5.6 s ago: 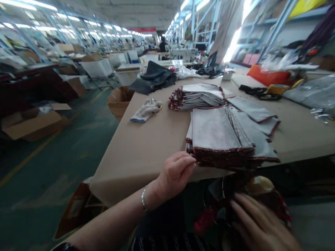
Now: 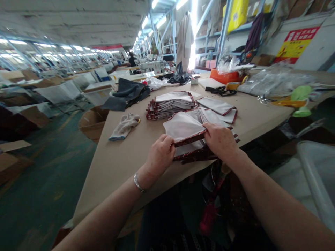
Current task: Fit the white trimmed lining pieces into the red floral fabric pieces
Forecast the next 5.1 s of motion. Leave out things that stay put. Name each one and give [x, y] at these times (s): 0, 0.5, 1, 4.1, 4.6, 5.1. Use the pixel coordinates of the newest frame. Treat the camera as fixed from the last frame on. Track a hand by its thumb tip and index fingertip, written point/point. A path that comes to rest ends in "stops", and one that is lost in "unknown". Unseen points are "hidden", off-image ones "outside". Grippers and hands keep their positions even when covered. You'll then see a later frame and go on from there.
red floral pouch with white lining: [184, 130] [204, 118] [223, 178] [217, 165] [230, 181] [243, 197]
left hand: [171, 145]/[174, 146] [184, 119]/[180, 118] [220, 198]/[226, 198] [204, 171]/[205, 172] [174, 171]/[178, 167] [169, 161]/[173, 157]
right hand: [204, 131]/[200, 127] [228, 126]/[221, 119] [244, 244]/outside [232, 177]/[226, 164] unknown

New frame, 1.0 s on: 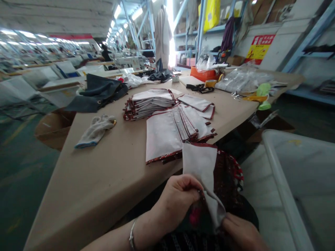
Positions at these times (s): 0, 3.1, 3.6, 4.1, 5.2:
red floral pouch with white lining: [202, 173] [198, 161] [210, 174] [222, 187] hidden
red floral pouch with white lining: [162, 137] [162, 137] [162, 137] [162, 137] [162, 147]
left hand: [198, 194]/[203, 193] [184, 169]/[185, 170] [152, 174]/[156, 169] [148, 164]/[153, 159] [143, 179]/[147, 182]
right hand: [223, 231]/[221, 240] [211, 170]/[206, 159] unknown

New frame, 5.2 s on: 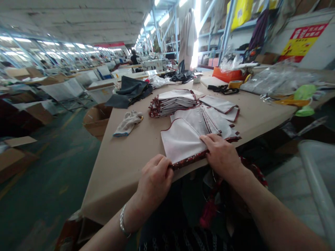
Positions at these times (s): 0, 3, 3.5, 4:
red floral pouch with white lining: [183, 143] hidden [246, 195] hidden
left hand: [169, 168]/[172, 171] [192, 141]/[195, 140] [185, 141]/[188, 141] [183, 133]/[186, 134]

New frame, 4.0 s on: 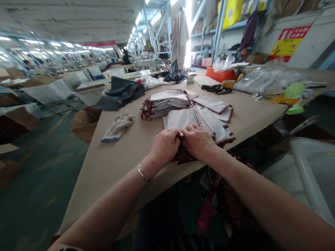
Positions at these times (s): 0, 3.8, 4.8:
red floral pouch with white lining: [179, 123] [241, 194] hidden
left hand: [175, 137]/[179, 138] [174, 145]/[177, 144] [173, 134]/[172, 133]
right hand: [186, 138]/[184, 136] [252, 170]/[256, 169] [204, 136]/[194, 126]

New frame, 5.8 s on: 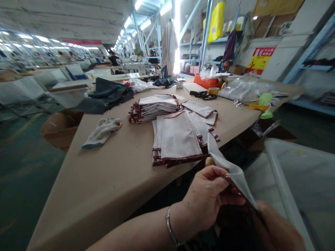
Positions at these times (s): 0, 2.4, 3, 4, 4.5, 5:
red floral pouch with white lining: [231, 172] [205, 165] [205, 176] [259, 176] hidden hidden
red floral pouch with white lining: [179, 137] [179, 137] [179, 137] [179, 137] [179, 136] [188, 147]
left hand: [233, 177]/[227, 178] [191, 161]/[192, 163] [188, 168]/[189, 169] [162, 160]/[164, 154] [169, 152]/[173, 152] [170, 160]/[169, 160]

